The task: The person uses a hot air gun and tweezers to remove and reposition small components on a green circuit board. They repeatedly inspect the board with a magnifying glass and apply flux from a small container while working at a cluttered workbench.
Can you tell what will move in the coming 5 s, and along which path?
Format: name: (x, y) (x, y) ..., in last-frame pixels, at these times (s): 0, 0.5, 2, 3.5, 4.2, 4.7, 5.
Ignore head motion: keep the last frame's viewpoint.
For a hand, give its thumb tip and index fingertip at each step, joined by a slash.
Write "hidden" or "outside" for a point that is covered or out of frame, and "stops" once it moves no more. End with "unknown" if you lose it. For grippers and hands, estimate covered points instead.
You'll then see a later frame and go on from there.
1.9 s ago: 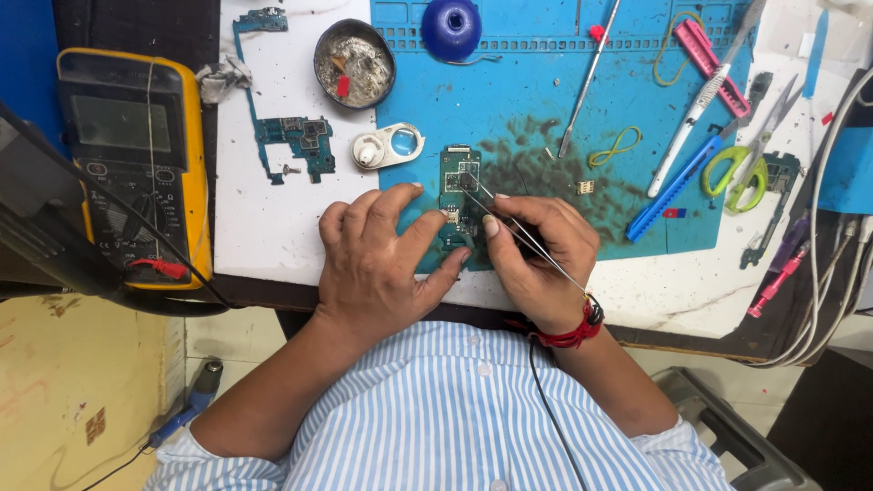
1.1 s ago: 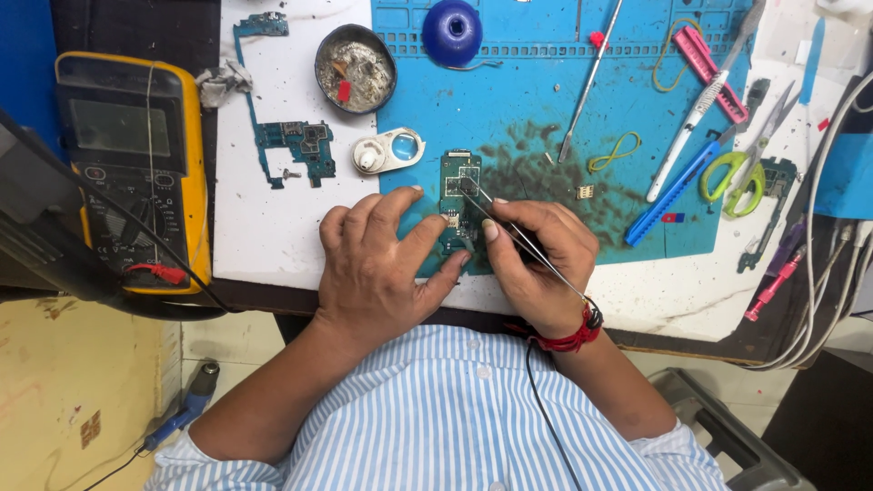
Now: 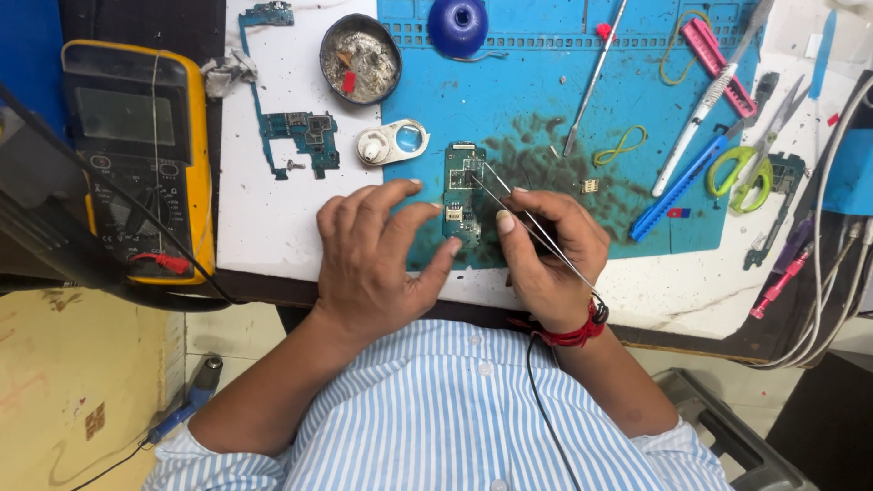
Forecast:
metal tweezers: (535, 228) (537, 234) (533, 239) (536, 232) (554, 240) (544, 245) (523, 265)
white folding magnifier: (391, 142) (393, 145) (443, 197) (393, 163) (378, 151) stops
left hand: (454, 247)/(429, 206) (408, 176)/(375, 127) (458, 218)/(433, 181) (415, 190)/(381, 157) (434, 242)/(456, 196) (444, 224)/(451, 176) (452, 227)/(447, 174)
right hand: (508, 215)/(517, 193) (509, 220)/(521, 197) (497, 217)/(510, 198) (511, 220)/(524, 201) (527, 225)/(541, 208) (517, 225)/(530, 210) (504, 250)/(517, 232)

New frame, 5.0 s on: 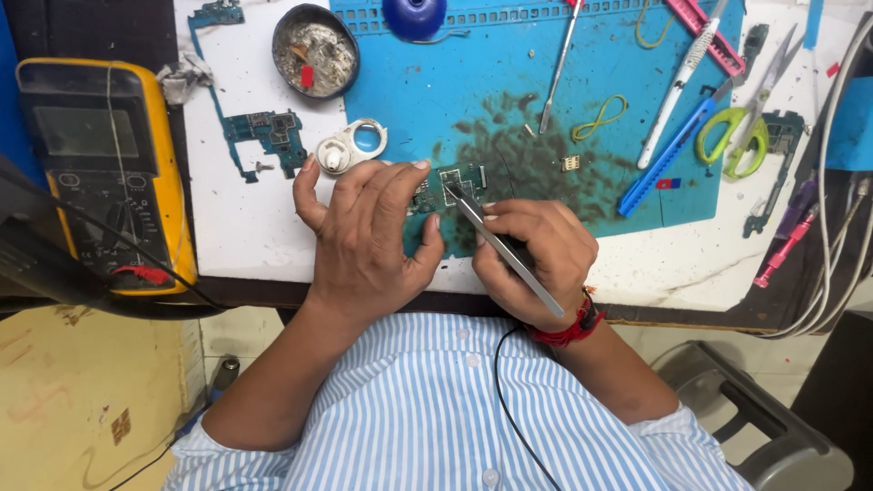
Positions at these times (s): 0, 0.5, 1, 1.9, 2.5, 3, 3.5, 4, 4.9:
small green circuit board: (436, 191) (436, 189) (434, 189) (434, 191) (429, 186) (448, 153) (446, 154) stops
metal tweezers: (506, 252) (503, 253) (498, 251) (500, 253) (510, 188) (528, 216) (529, 229) stops
white folding magnifier: (351, 146) (351, 146) (347, 142) (335, 138) stops
left hand: (433, 218)/(419, 165) (432, 216)/(418, 163) (429, 217)/(414, 174) (426, 217)/(411, 178) (406, 236)/(402, 232) (420, 226)/(416, 195) (450, 237)/(436, 204) stops
right hand: (486, 238)/(497, 220) (481, 234)/(492, 217) (478, 235)/(488, 217) (478, 234)/(486, 216) (489, 207)/(490, 175) (505, 216)/(517, 182) (503, 215)/(505, 196) stops

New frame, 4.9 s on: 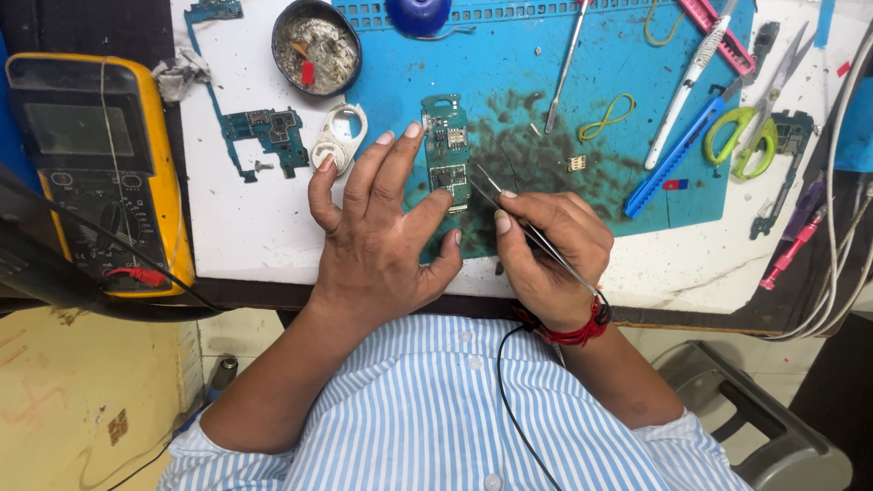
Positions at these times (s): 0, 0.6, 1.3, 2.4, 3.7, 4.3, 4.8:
metal tweezers: (535, 230) (547, 258) (575, 206) (623, 177) (686, 207) stops
dark soldering iron: hidden hidden hidden outside (599, 237) (637, 164) (640, 143)
white-handled blade tool: (689, 83) (689, 83) (689, 83) (689, 83) (689, 83) (689, 83) (753, 70)
left hand: (456, 232)/(441, 202) (463, 255)/(446, 242) (463, 218)/(422, 168) outside (427, 250)/(421, 225) (461, 249)/(431, 189) (451, 252)/(443, 226)
right hand: (506, 212)/(509, 193) (518, 255)/(529, 230) (547, 188)/(568, 163) (519, 218)/(556, 188) (570, 187)/(571, 166) (628, 163)/(626, 121) (633, 128)/(627, 103)

